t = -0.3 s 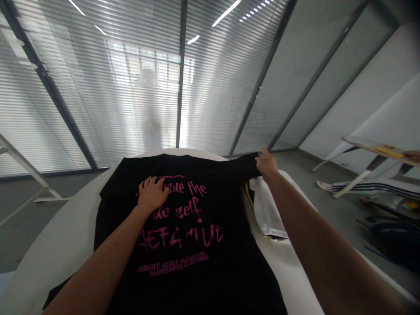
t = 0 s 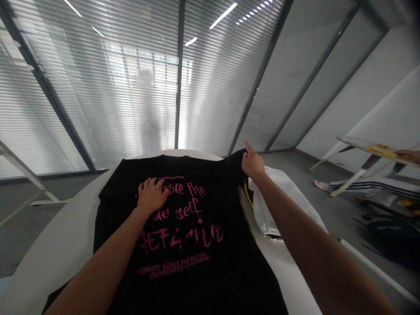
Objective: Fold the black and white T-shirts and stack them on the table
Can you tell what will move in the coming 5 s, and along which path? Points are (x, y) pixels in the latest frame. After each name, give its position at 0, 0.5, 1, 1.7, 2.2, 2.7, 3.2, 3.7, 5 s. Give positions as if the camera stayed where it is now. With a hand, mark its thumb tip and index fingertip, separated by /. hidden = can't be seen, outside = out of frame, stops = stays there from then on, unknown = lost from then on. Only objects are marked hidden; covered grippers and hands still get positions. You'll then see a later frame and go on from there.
black T-shirt with pink lettering: (176, 232) (176, 231) (176, 231) (177, 230) (177, 234) (179, 244) (182, 244) (179, 248) (171, 239)
left hand: (166, 188)/(164, 180) (167, 188)/(164, 180) (167, 187)/(164, 179) (167, 188)/(164, 179) (166, 189)/(166, 180) (157, 220)/(157, 206) (157, 239)/(158, 220) (181, 182)/(183, 175) unknown
right hand: (246, 153)/(246, 141) (197, 187)/(198, 174) (205, 186)/(207, 179) (205, 187)/(207, 179) (213, 189)/(207, 184) (227, 218)/(230, 205) (228, 194)/(223, 187) (202, 197)/(199, 181) (189, 217)/(182, 212)

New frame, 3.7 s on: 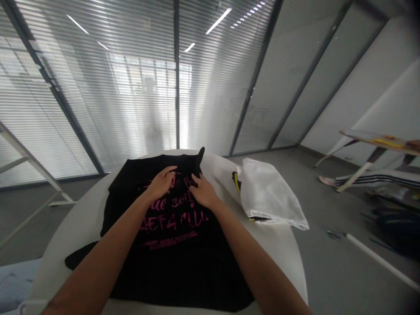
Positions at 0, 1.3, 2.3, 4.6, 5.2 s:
black T-shirt with pink lettering: (173, 226) (166, 218) (164, 220) (145, 215) (174, 210)
right hand: (192, 186)/(191, 173) (181, 201)/(176, 198) (187, 210)/(190, 203) (165, 195)/(168, 183) (199, 189)/(191, 179)

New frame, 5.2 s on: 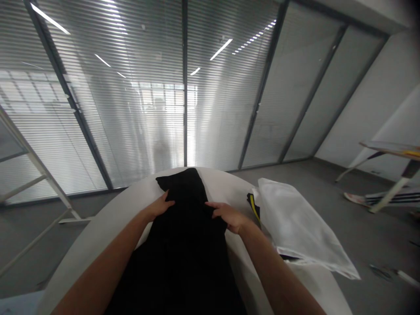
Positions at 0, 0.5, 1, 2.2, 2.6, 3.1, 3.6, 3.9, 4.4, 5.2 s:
black T-shirt with pink lettering: (185, 242) (199, 240) (199, 257) (208, 264) (212, 267) (212, 269) (210, 267) (209, 269) (203, 275) (198, 276)
left hand: (177, 201)/(174, 188) (181, 211)/(175, 203) (166, 301)/(174, 237) (199, 297)/(197, 278) outside/(211, 265) outside/(212, 274) (206, 313)/(217, 268) (191, 284)/(205, 273) (162, 248)/(172, 248) (139, 301)/(157, 310)
right hand: (213, 218)/(203, 204) (223, 207)/(220, 197) unknown

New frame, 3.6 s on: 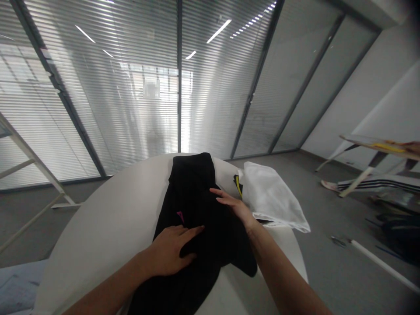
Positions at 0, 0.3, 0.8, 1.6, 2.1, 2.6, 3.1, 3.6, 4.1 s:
black T-shirt with pink lettering: (197, 224) (196, 225) (191, 227) (187, 231) (192, 230) (190, 230) (189, 228) (186, 212) (184, 211)
left hand: (192, 256)/(203, 226) (181, 235)/(192, 228) (157, 206)/(165, 208) (139, 243)/(153, 251) (134, 301)/outside (161, 205)/(160, 205) (177, 200)/(178, 190) (174, 184)/(173, 177) (172, 194)/(167, 184)
right hand: (218, 200)/(210, 190) (217, 200)/(212, 194) (213, 219)/(211, 222) (212, 225)/(209, 215) (220, 218)/(216, 207) (217, 210)/(212, 204) (204, 212)/(204, 200) (204, 190)/(202, 180) unknown

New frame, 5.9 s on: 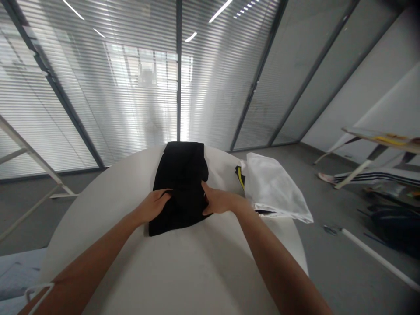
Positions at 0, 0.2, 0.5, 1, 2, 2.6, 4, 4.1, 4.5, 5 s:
black T-shirt with pink lettering: (182, 189) (183, 190) (185, 191) (185, 191) (186, 193) (186, 199) (185, 222) (185, 223) (185, 224) (186, 227)
left hand: (171, 191)/(179, 194) (171, 190)/(175, 197) (177, 198)/(178, 202) (172, 188)/(173, 190) (167, 211)/(159, 221) (162, 221)/(151, 225) (161, 216)/(141, 224) (162, 207)/(144, 220) (162, 205)/(145, 216) (160, 207)/(146, 216)
right hand: (207, 214)/(199, 182) (210, 198)/(200, 182) (217, 206)/(209, 185) (208, 196)/(193, 175) (219, 214)/(227, 218) (219, 225)/(218, 219) (219, 214)/(219, 215) (213, 208)/(218, 211) (216, 209)/(220, 211) (217, 215)/(225, 217)

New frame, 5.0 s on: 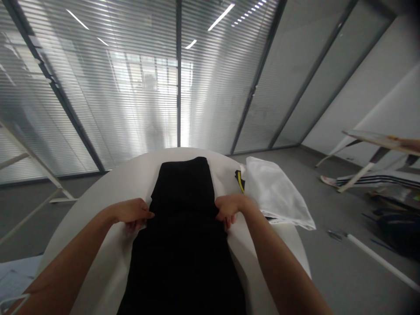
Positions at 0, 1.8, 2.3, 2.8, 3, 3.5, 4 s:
black T-shirt with pink lettering: (184, 234) (185, 217) (184, 210) (184, 210) (184, 213) (184, 218) (184, 221)
left hand: (158, 213)/(144, 223) (168, 168)/(165, 164) (166, 160)/(166, 154) (167, 162)/(166, 156) (166, 163)/(165, 162) (165, 165)/(166, 167) (170, 169)/(166, 167)
right hand: (216, 222)/(224, 224) (205, 167)/(207, 168) (210, 156)/(211, 156) (210, 163)/(211, 158) (209, 167)/(205, 161) (206, 168)/(203, 167) (203, 176)/(206, 171)

